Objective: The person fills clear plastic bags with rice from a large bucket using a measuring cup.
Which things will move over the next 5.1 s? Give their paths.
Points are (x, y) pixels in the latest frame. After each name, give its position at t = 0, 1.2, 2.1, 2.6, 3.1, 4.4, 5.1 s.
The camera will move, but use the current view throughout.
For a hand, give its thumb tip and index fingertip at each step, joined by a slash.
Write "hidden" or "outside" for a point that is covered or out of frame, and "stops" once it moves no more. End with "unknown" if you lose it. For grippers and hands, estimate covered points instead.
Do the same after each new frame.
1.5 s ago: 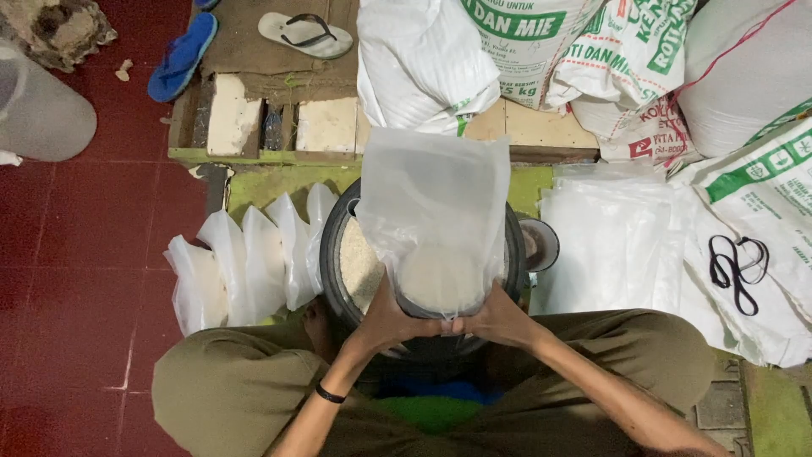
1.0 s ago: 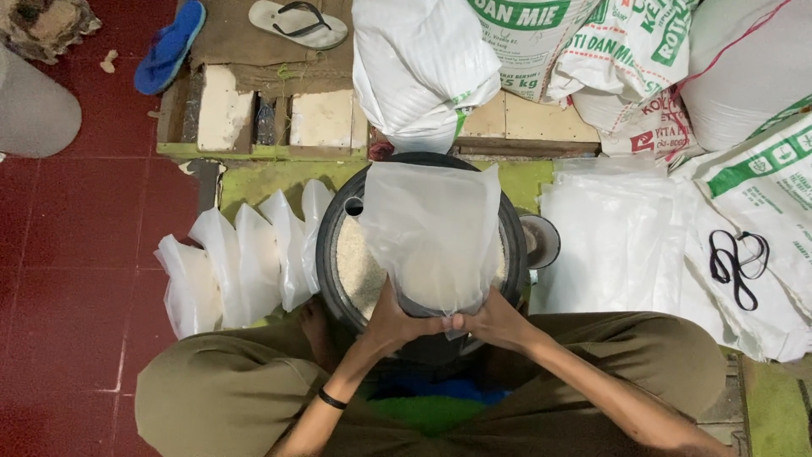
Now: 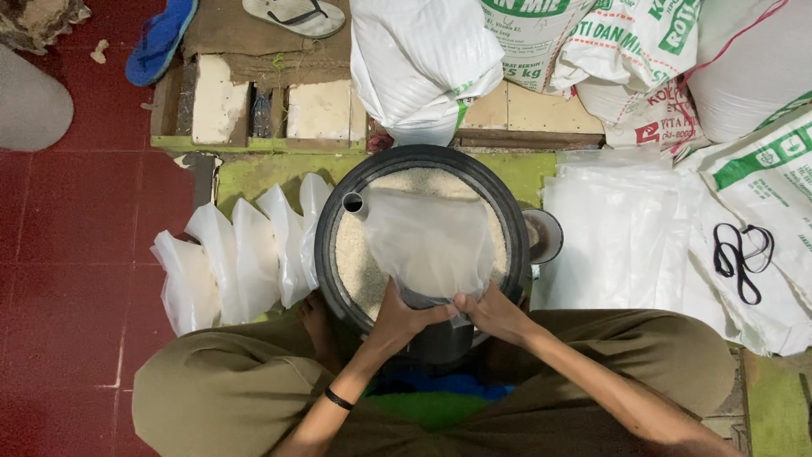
clear plastic bag: (429, 244) (430, 213) stops
metal measuring cup: (440, 305) (440, 265) (436, 268) (438, 269) (439, 267) stops
left hand: (463, 310)/(420, 247) (483, 233)/(412, 206) (458, 219)/(407, 198) (463, 224)/(408, 203) (463, 224)/(411, 208) (460, 219)/(411, 209) (454, 214)/(410, 207)
right hand: (449, 289)/(443, 258) (465, 212)/(468, 202) (440, 186)/(444, 198) (447, 190)/(450, 202) (448, 180)/(449, 202) (442, 172)/(449, 211) (449, 178)/(450, 219)

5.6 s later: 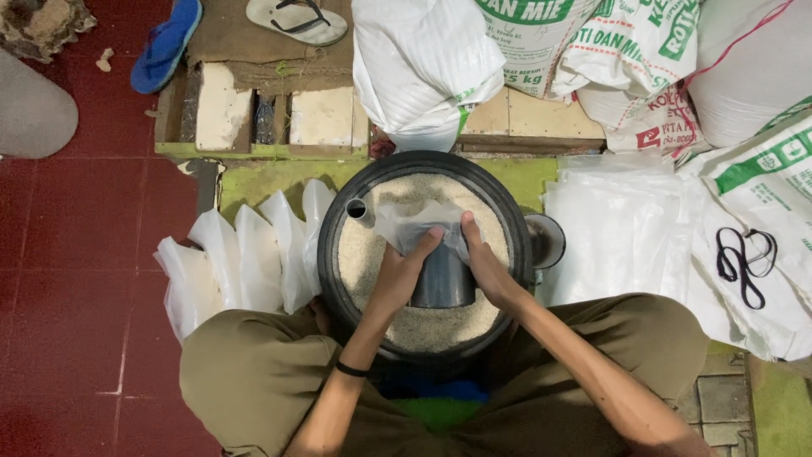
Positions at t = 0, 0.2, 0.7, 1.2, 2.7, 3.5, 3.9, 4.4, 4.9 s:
left hand: (447, 220)/(406, 215) (449, 219)/(408, 215) (449, 213)/(414, 214) (442, 212)/(422, 218) (439, 209)/(420, 218) (437, 219)/(416, 224) (440, 212)/(416, 218) (437, 214)/(410, 220) (438, 215)/(417, 225)
right hand: (444, 184)/(452, 220) (447, 182)/(452, 218) (444, 186)/(454, 223) (443, 187)/(452, 223) (448, 187)/(449, 223) (451, 186)/(448, 223) (459, 197)/(444, 225) (460, 193)/(435, 228) (459, 194)/(432, 232)

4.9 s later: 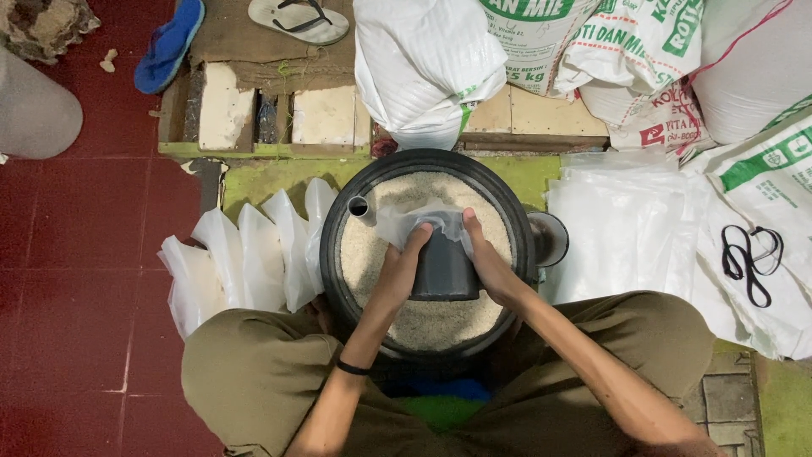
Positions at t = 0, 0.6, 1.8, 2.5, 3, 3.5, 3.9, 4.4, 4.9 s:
right hand: (459, 192)/(432, 230) (457, 191)/(431, 237) (458, 195)/(447, 220) stops

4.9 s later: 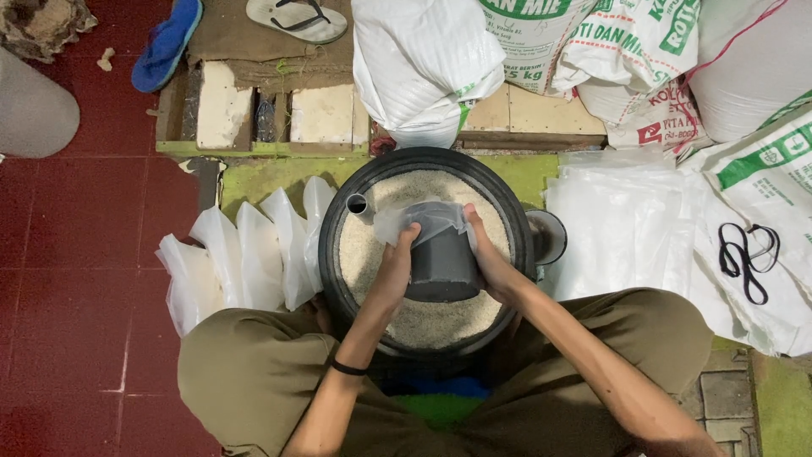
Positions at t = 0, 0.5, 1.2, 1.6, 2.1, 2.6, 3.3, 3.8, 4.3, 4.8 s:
clear plastic bag: (421, 218) (422, 217) (423, 216) (425, 213) (426, 211) (429, 205) (434, 210) (438, 209) (426, 227) (425, 228)
metal measuring cup: (441, 255) (443, 254) (442, 254) (446, 257) (448, 253) (452, 246) (463, 273) (478, 275) (512, 257) (513, 227)
left hand: (433, 210)/(408, 215) (424, 212)/(386, 228) (431, 203)/(392, 215) (432, 216)/(389, 225) (421, 219)/(386, 226) (400, 236)/(409, 251) (413, 244)/(417, 268) (409, 250)/(401, 249) (392, 242)/(381, 240) (409, 229)/(415, 252)
right hand: (459, 183)/(443, 221) (457, 184)/(439, 222) (458, 185)/(438, 219) (468, 186)/(443, 221) (475, 184)/(446, 214) (469, 212)/(461, 230) (489, 233)/(464, 263) (513, 230)/(473, 262) (562, 218)/(501, 245) (577, 202)/(516, 209)

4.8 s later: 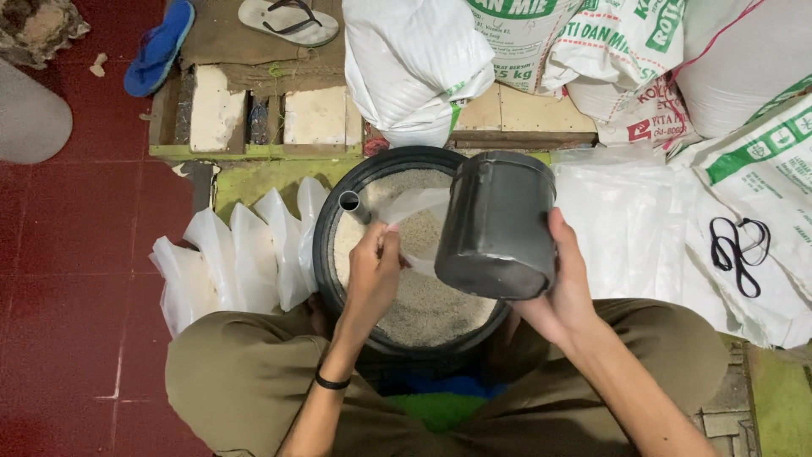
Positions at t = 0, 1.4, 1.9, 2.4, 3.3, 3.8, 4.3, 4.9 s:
clear plastic bag: (412, 228) (391, 227) (385, 218) (383, 215) (400, 229) (394, 229) (389, 224) (432, 238)
metal measuring cup: (497, 226) (451, 208) (449, 238) (459, 249) (476, 208) (477, 238) (454, 244) (634, 52)
left hand: (396, 230)/(403, 253) (393, 236)/(399, 258) (386, 234)/(378, 254) (392, 233)/(383, 255) (389, 233)/(384, 253) (382, 229)/(387, 253) (386, 231)/(386, 254) (393, 243)/(373, 260)
right hand: (556, 199)/(500, 208) (432, 232)/(501, 165) (490, 196)/(450, 228) (497, 201)/(449, 234) (531, 191)/(494, 185) (531, 179)/(466, 192) (497, 205)/(447, 228) (727, 74)/(598, 41)

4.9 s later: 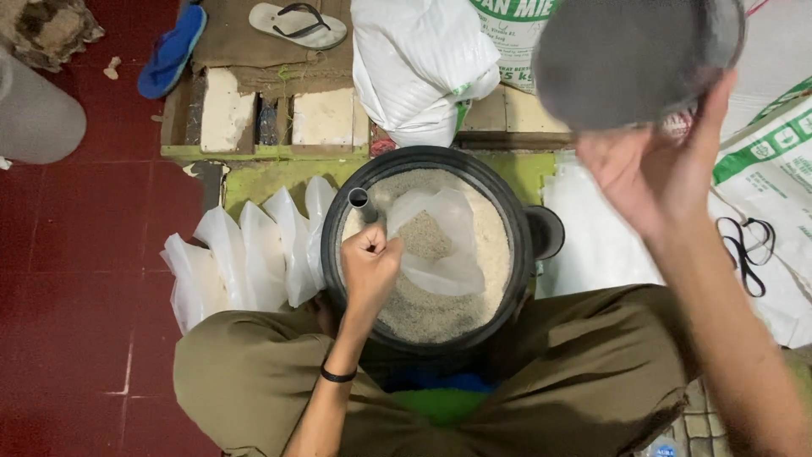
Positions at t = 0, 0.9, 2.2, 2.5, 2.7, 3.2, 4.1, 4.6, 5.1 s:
clear plastic bag: (434, 241) (434, 233) (421, 257) (417, 258) (414, 256) (419, 251) (430, 201) (429, 231) (429, 231)
metal measuring cup: (634, 57) (525, 179) (508, 184) stops
left hand: (395, 245)/(375, 263) (397, 246)/(384, 258) (389, 252)/(371, 261) (394, 260)/(378, 267) (408, 291)/(406, 293) (366, 288)/(386, 269) (335, 214)/(350, 211) (342, 231)/(350, 234) (357, 235)/(334, 248)
right hand: (727, 79)/(600, 47) (522, 202)/(529, 204) unknown

